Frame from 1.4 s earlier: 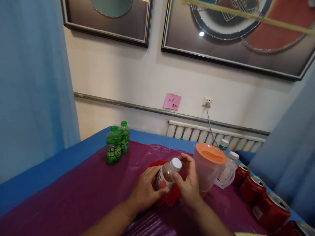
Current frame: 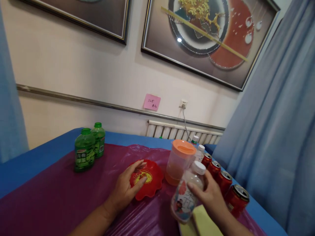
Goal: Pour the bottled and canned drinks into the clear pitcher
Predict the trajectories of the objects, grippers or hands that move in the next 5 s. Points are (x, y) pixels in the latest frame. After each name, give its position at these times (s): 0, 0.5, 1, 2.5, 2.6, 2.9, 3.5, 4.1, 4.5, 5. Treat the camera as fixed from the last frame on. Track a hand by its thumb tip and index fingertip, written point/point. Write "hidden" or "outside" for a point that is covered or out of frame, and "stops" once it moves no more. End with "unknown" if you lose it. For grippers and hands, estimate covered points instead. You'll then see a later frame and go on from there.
clear bottle with white cap: (188, 193) (206, 169) (202, 168) stops
green plastic bottle: (84, 151) (84, 151) (84, 151) (84, 151) (84, 151) (85, 148) (132, 150) (143, 163) (142, 162) (144, 166)
clear pitcher with orange lid: (180, 163) (180, 163) (180, 163) (180, 163) (180, 163) (180, 163) (180, 163) (179, 162) (180, 157) (179, 145)
left hand: (143, 177)/(143, 162) (143, 174)/(143, 164) (143, 175)/(145, 167) (85, 145)/(81, 142) (82, 146)/(70, 144) (94, 152)/(78, 149) (134, 154)/(126, 149) (145, 170)/(141, 159) (144, 170)/(139, 159) (145, 175)/(141, 162)
right hand: (188, 183)/(192, 167) (203, 161)/(211, 158) (199, 159)/(206, 157) unknown

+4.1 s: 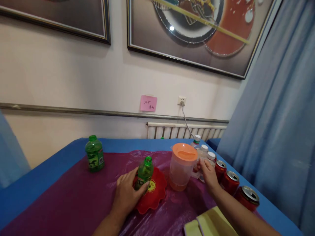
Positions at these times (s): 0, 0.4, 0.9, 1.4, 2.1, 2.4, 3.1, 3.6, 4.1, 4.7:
clear pitcher with orange lid: (182, 167) (182, 163) (178, 152) (177, 150) (176, 150) stops
left hand: (147, 181)/(141, 169) (145, 181)/(139, 169) (147, 187)/(142, 173) (145, 187)/(143, 172) (146, 189)/(144, 172) stops
right hand: (200, 158)/(199, 168) (193, 142)/(198, 153) (176, 126)/(188, 133) (173, 126)/(185, 131) (169, 129)/(183, 132) (169, 130)/(182, 132) (168, 129)/(182, 131) stops

